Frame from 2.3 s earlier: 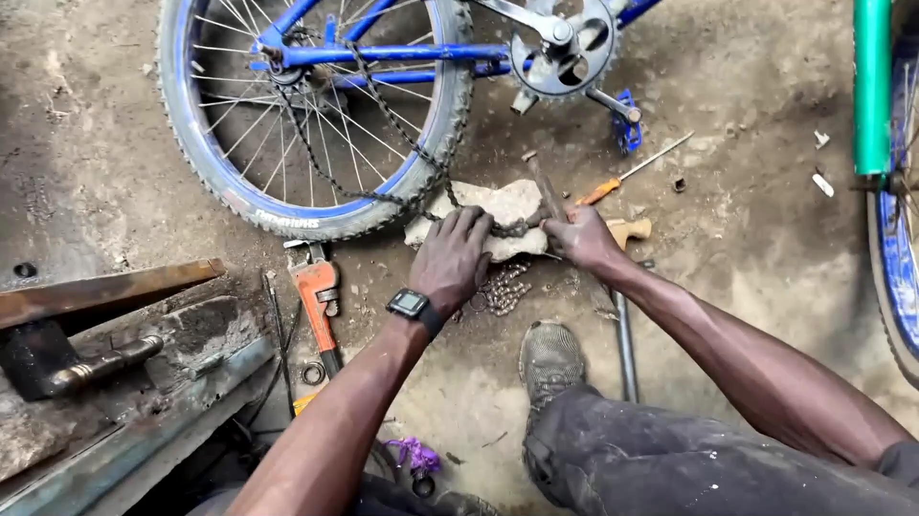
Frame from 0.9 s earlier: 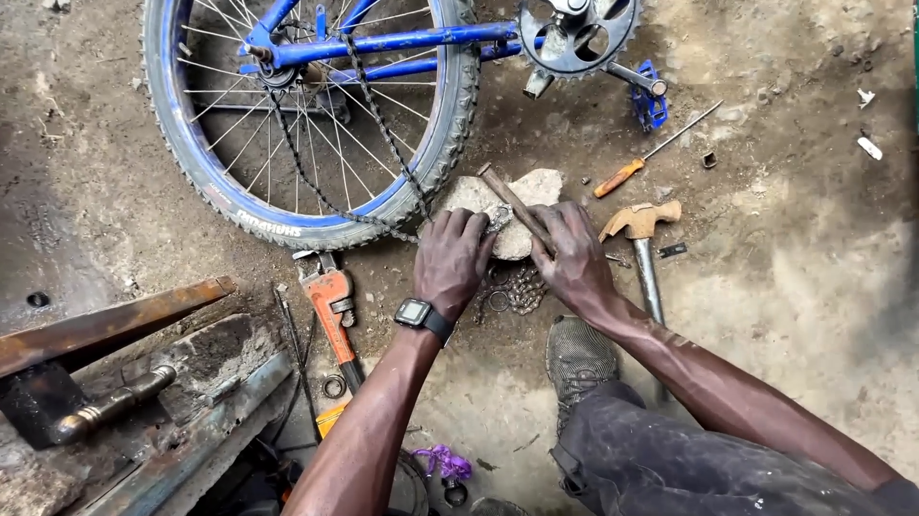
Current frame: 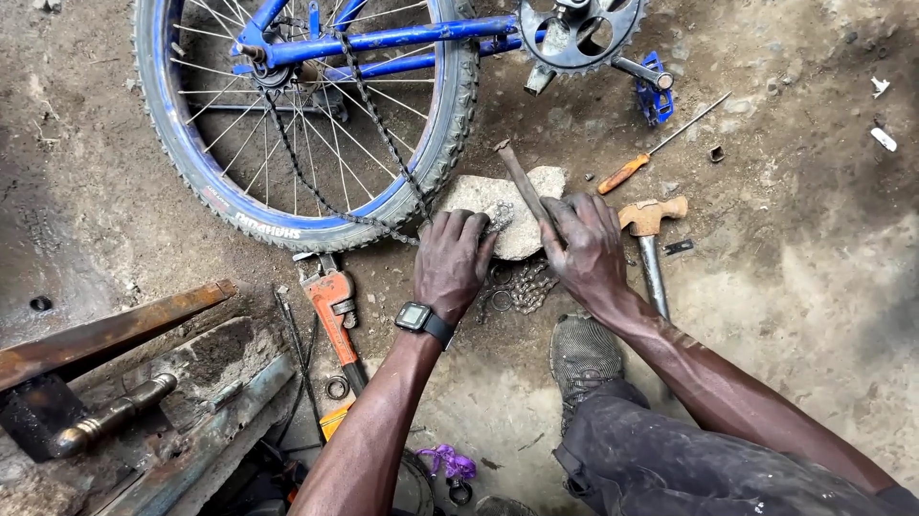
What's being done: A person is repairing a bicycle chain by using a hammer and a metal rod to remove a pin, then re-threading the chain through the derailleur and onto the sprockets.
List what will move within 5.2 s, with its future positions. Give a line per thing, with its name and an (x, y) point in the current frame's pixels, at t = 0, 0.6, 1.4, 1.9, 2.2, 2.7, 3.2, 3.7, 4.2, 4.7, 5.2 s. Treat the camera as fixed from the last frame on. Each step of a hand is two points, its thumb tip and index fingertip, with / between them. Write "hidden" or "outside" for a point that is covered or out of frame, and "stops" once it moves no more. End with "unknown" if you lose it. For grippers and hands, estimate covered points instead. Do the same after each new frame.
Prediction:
bicycle chain: (421, 204) (423, 203) (418, 196) (416, 192) stops
rusty metal rod (chisel): (546, 219) (534, 231) (532, 247) stops
claw hammer: (652, 269) (652, 269) (652, 269) (652, 269) (652, 269) (652, 269) (652, 269) (652, 269) (652, 269) (660, 271) (602, 275)
small metal nut: (589, 178) (589, 178) (586, 186) (505, 212) stops
left hand: (493, 235)/(483, 220) (496, 236)/(488, 222) (492, 241)/(483, 236) stops
right hand: (547, 218)/(546, 203) (526, 234)/(523, 214) (588, 194)/(582, 180) (511, 221)/(508, 208) (514, 220)/(508, 207) (522, 216)/(520, 204) (515, 216)/(517, 204) (517, 215)/(511, 201) (594, 213)/(597, 191) (647, 258)/(656, 241) (585, 253)/(589, 225)

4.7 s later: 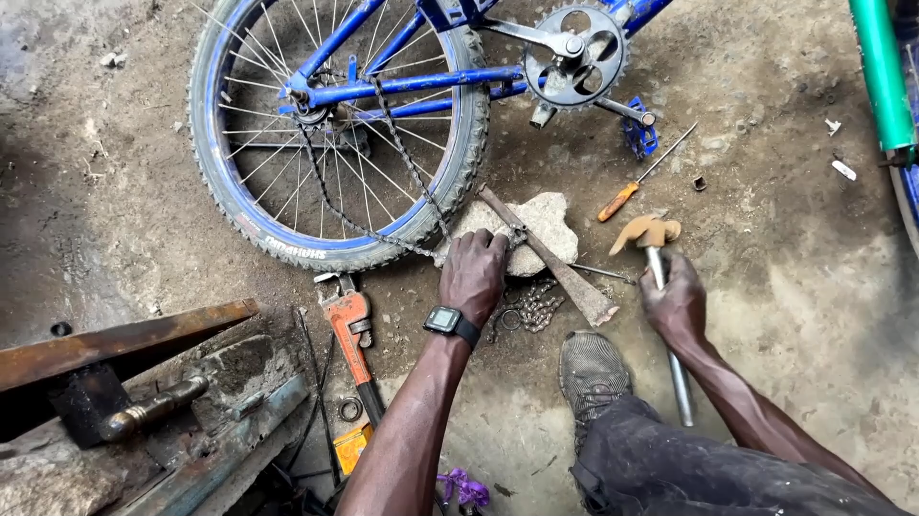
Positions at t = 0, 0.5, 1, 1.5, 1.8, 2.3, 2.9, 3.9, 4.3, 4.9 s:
claw hammer: (659, 277) (604, 269) (615, 262) (609, 240) (607, 239) (607, 239) (606, 245) (631, 249) (615, 227) (619, 263)
small metal nut: (518, 229) (518, 229) (518, 229) (518, 229) (528, 232) (537, 225) stops
left hand: (502, 252)/(497, 255) (504, 254)/(499, 257) (500, 256)/(497, 256) (506, 258)/(500, 255) (507, 256)/(500, 255) (508, 253)/(503, 253) (508, 261)/(498, 253) (507, 250)/(497, 237) (519, 252)/(508, 239) (512, 250)/(502, 253)
right hand: (649, 273)/(658, 257) (590, 264)/(592, 238) (602, 261)/(601, 245) (599, 231)/(603, 208) (539, 237)/(537, 224) (542, 233)/(538, 223) (600, 256)/(610, 225) (536, 262)/(511, 241) (634, 239)/(643, 220) (601, 257)/(605, 261)

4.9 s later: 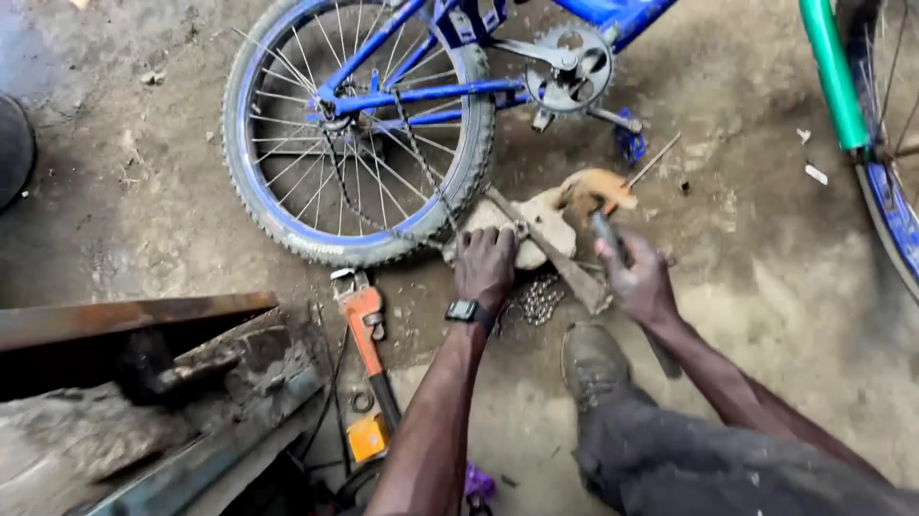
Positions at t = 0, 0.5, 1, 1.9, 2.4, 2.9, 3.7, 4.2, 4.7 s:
claw hammer: (615, 248) (577, 252) (573, 252) (581, 239) (566, 235) (580, 261) (577, 253) (578, 264) (667, 256)
right hand: (597, 244)/(601, 248) (567, 262)/(564, 240) (570, 263)/(572, 246) (556, 249)/(566, 227) (551, 243)/(554, 231) (569, 268)/(565, 247) (566, 263)/(566, 247) (574, 273)/(569, 257) (660, 261)/(668, 250)

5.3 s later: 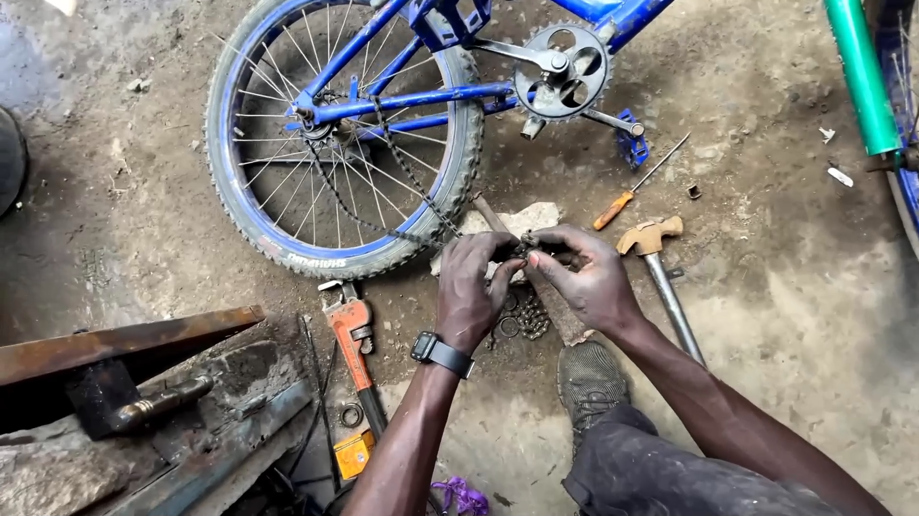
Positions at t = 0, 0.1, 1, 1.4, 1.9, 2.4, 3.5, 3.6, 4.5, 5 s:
bicycle chain: (438, 215) (437, 220) (439, 227) (439, 230) (449, 219) (433, 218) (423, 223) (424, 220) (397, 218) (401, 224)
left hand: (524, 261)/(514, 243) (524, 265)/(514, 249) (530, 266)/(518, 255) (531, 268)/(517, 258) (518, 267)/(509, 246) (491, 278)/(486, 262) (479, 304)/(477, 286) (481, 302)/(479, 283) (479, 287)/(479, 272) (483, 290)/(481, 277)
right hand: (534, 257)/(532, 239) (536, 250)/(534, 238) (556, 230)/(545, 242) (555, 232)/(539, 248) (513, 269)/(517, 251) (498, 284)/(500, 273) (489, 307)/(491, 296) (494, 305)/(493, 297) (514, 286)/(510, 304) (517, 285)/(502, 299)

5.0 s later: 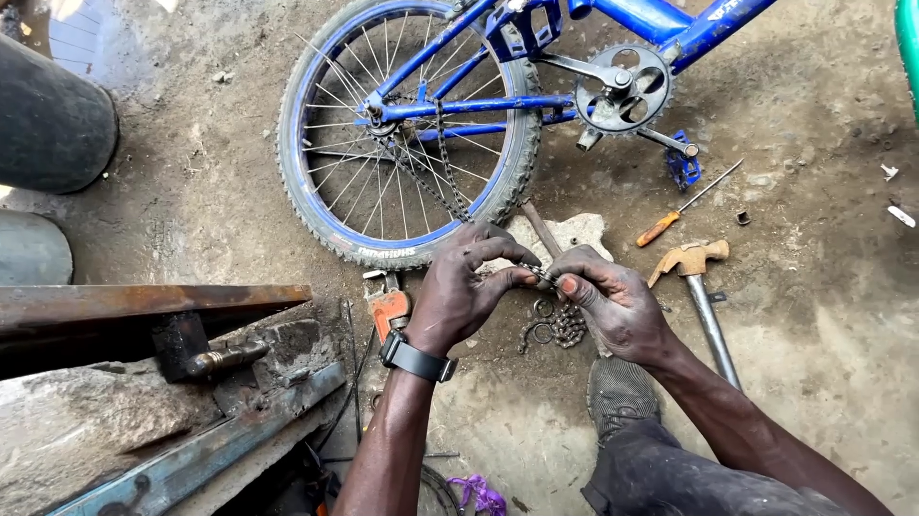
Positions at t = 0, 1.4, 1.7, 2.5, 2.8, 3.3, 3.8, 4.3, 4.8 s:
bicycle chain: (461, 209) (526, 180) (553, 196) (502, 200) (484, 206) (509, 201) (516, 205) stops
left hand: (532, 278)/(531, 267) (519, 282)/(501, 264) (562, 294)/(547, 254) (564, 262)/(575, 249) (535, 273)/(549, 269) (527, 271)/(534, 269) (523, 274)/(527, 278) (523, 268)/(530, 272) (524, 271)/(534, 270)
right hand: (564, 279)/(547, 291) (630, 251)/(610, 251) (650, 238)/(619, 231) (607, 248)/(608, 229) (562, 278)/(560, 251) (560, 276)/(556, 252) (552, 272)/(552, 253) (554, 272)/(550, 251) (566, 270)/(553, 255)

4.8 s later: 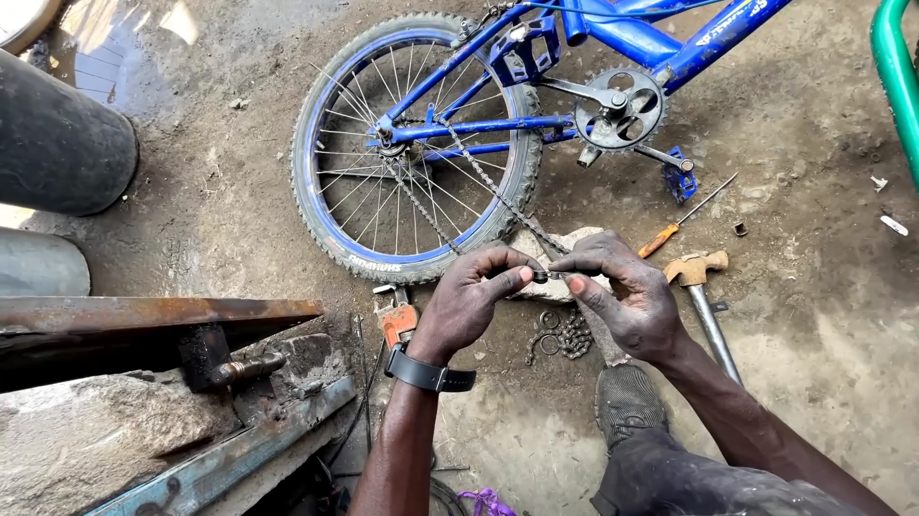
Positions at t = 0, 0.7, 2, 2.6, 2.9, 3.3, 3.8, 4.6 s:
left hand: (530, 279)/(540, 279) (539, 290)/(542, 283) (529, 286)/(534, 287) (530, 282)/(539, 279) (534, 280)/(543, 274) (525, 277)/(536, 271) (528, 275)/(540, 266) (604, 320)/(617, 282)
right hand: (569, 277)/(557, 264) (592, 261)/(566, 240) (580, 272)/(571, 234) (564, 276)/(559, 233) (570, 268)/(561, 233) (599, 252)/(576, 215) (608, 252)/(575, 205) (586, 253)/(588, 200)

